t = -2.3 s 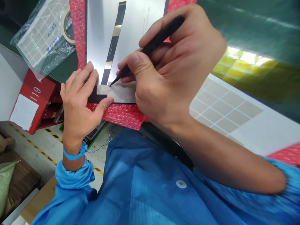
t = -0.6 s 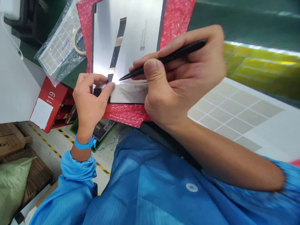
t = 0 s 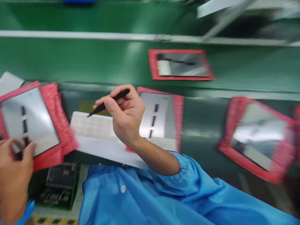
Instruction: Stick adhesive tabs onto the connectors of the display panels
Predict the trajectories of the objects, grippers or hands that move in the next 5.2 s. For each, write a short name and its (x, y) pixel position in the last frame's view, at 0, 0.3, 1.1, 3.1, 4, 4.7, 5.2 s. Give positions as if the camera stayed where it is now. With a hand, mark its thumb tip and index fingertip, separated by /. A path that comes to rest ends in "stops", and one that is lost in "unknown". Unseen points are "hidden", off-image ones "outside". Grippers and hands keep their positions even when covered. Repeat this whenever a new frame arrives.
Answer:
black tweezers: (109, 103) (209, 129) (198, 120) (230, 97) (178, 83) (153, 84) (151, 83)
display panel on pink bubble wrap: (157, 120) (157, 120) (163, 113) hidden (45, 124) stops
display panel on pink bubble wrap: (182, 65) (182, 65) (182, 65) (192, 29) (172, 109) stops
left hand: (40, 145)/(30, 132) (144, 111)/(139, 114) (167, 106)/(166, 103) (183, 29)/(194, 1) (140, 118)/(142, 117) (131, 106)/(132, 99) (132, 105)/(134, 98)
right hand: (110, 94)/(118, 96) (203, 117)/(201, 123) (188, 117)/(191, 128) (225, 94)/(215, 97) (167, 82)/(171, 82) (144, 84)/(148, 86) (140, 84)/(146, 85)

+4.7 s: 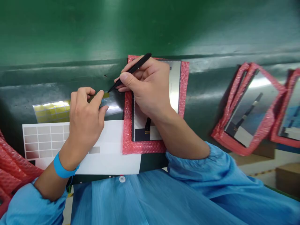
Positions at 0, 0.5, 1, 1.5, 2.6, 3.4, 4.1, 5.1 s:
black tweezers: (130, 72) (127, 69) (168, 65) (198, 111) (199, 111) (207, 111) (158, 127) (117, 137)
yellow adhesive tab: (105, 96) (105, 96) (127, 92) (157, 126) (155, 126) (157, 126) hidden hidden
left hand: (103, 106)/(104, 95) (105, 105)/(106, 94) (102, 102)/(102, 88) (145, 134)/(149, 123) (143, 137)/(154, 121) (154, 142)/(163, 127) (93, 154)/(88, 130) (98, 157)/(91, 131)
right hand: (115, 73)/(122, 75) (111, 70)/(120, 73) (160, 56)/(155, 66) (190, 109)/(183, 113) (175, 108)/(189, 117) (191, 105)/(200, 111) (141, 127)/(150, 128) (101, 144)/(112, 137)

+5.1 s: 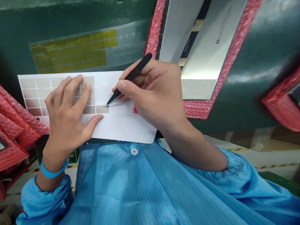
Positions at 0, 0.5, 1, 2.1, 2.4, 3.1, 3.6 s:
black tweezers: (130, 78) (156, 75) (244, 31) (251, 20) (251, 21) (274, 18) (265, 14)
gray adhesive tab: (102, 109) (112, 114) (174, 81) (174, 81) (174, 81) (178, 77) hidden
left hand: (102, 117)/(95, 84) (97, 114)/(93, 83) (159, 85)/(164, 72) (157, 91)/(169, 82) (155, 93)/(169, 83) (163, 98)/(178, 76) (163, 99)/(183, 65)
right hand: (106, 84)/(121, 85) (141, 72)/(139, 80) (213, 35)/(224, 43) (208, 26)/(220, 41) (209, 26)/(221, 41) (235, 16)/(254, 25) (249, 7)/(266, 9)

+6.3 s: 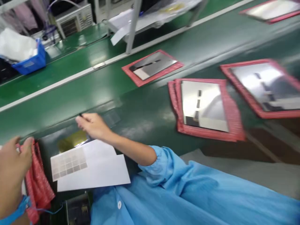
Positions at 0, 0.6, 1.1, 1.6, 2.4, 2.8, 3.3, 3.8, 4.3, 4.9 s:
black tweezers: (82, 116) (150, 102) (174, 90) (187, 95) (97, 120) (98, 120) (99, 120) (141, 121) (149, 126) (152, 125)
display panel on pink bubble wrap: (152, 66) (149, 61) (151, 40) (133, 121) (132, 124) stops
yellow adhesive tab: hidden hidden hidden hidden (90, 131) (90, 131) (92, 132) (131, 135) (138, 140) (139, 141)
left hand: (38, 136)/(36, 137) (137, 56)/(131, 56) (141, 40)/(139, 42) (132, 126)/(129, 131) (93, 136)/(91, 129) (95, 137)/(92, 130) (96, 137)/(93, 129) (99, 137)/(98, 130) (131, 147)/(133, 140) (133, 148)/(134, 140)
right hand: (78, 120)/(83, 130) (142, 98)/(139, 102) (171, 81)/(160, 89) (200, 86)/(188, 93) (91, 120)/(97, 118) (93, 121)/(98, 120) (91, 119)/(98, 119) (134, 118)/(140, 119) (139, 123)/(148, 126) (144, 123)/(150, 127)

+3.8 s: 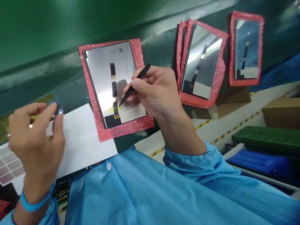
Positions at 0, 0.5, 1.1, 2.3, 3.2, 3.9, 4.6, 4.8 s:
black tweezers: (135, 84) (142, 92) (145, 92) (154, 88) (60, 143) (61, 142) (58, 144) (57, 147)
yellow adhesive tab: (116, 109) (121, 114) (121, 115) (121, 119) stops
left hand: (61, 118)/(58, 105) (111, 125)/(115, 115) (114, 125)/(116, 114) (121, 129)/(122, 113) (64, 161)/(47, 143) (50, 159)/(49, 141) (51, 159)/(47, 141) (47, 160)/(46, 144)
right hand: (126, 79)/(131, 82) (128, 88)/(139, 92) (133, 89)/(143, 94) (146, 85)/(152, 89) (50, 145)/(60, 143) (47, 146)/(62, 139) (47, 147)/(60, 142) (47, 147)/(58, 143)

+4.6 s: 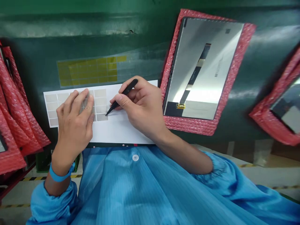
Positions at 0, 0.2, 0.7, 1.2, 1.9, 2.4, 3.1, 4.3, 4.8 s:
black tweezers: (122, 97) (116, 102) (117, 103) (288, 65) (247, 73) (289, 65) (292, 64) (253, 69) (251, 71)
gray adhesive tab: (102, 117) (102, 117) (97, 120) (201, 93) (186, 101) (222, 98) (210, 100) (189, 101) (187, 102)
left hand: (93, 115)/(95, 97) (88, 115)/(91, 100) (88, 115)/(91, 99) (117, 101)/(126, 89) (166, 107)/(178, 94) (167, 107)/(183, 94) (172, 107)/(190, 94) (170, 109)/(186, 96) (169, 110)/(185, 100)
right hand: (111, 95)/(122, 97) (108, 96)/(116, 98) (109, 98)/(118, 99) (293, 48)/(275, 64) (231, 65)/(243, 70) (278, 55)/(292, 62) (267, 63)/(289, 62) (226, 70)/(239, 73) (226, 71)/(237, 74)

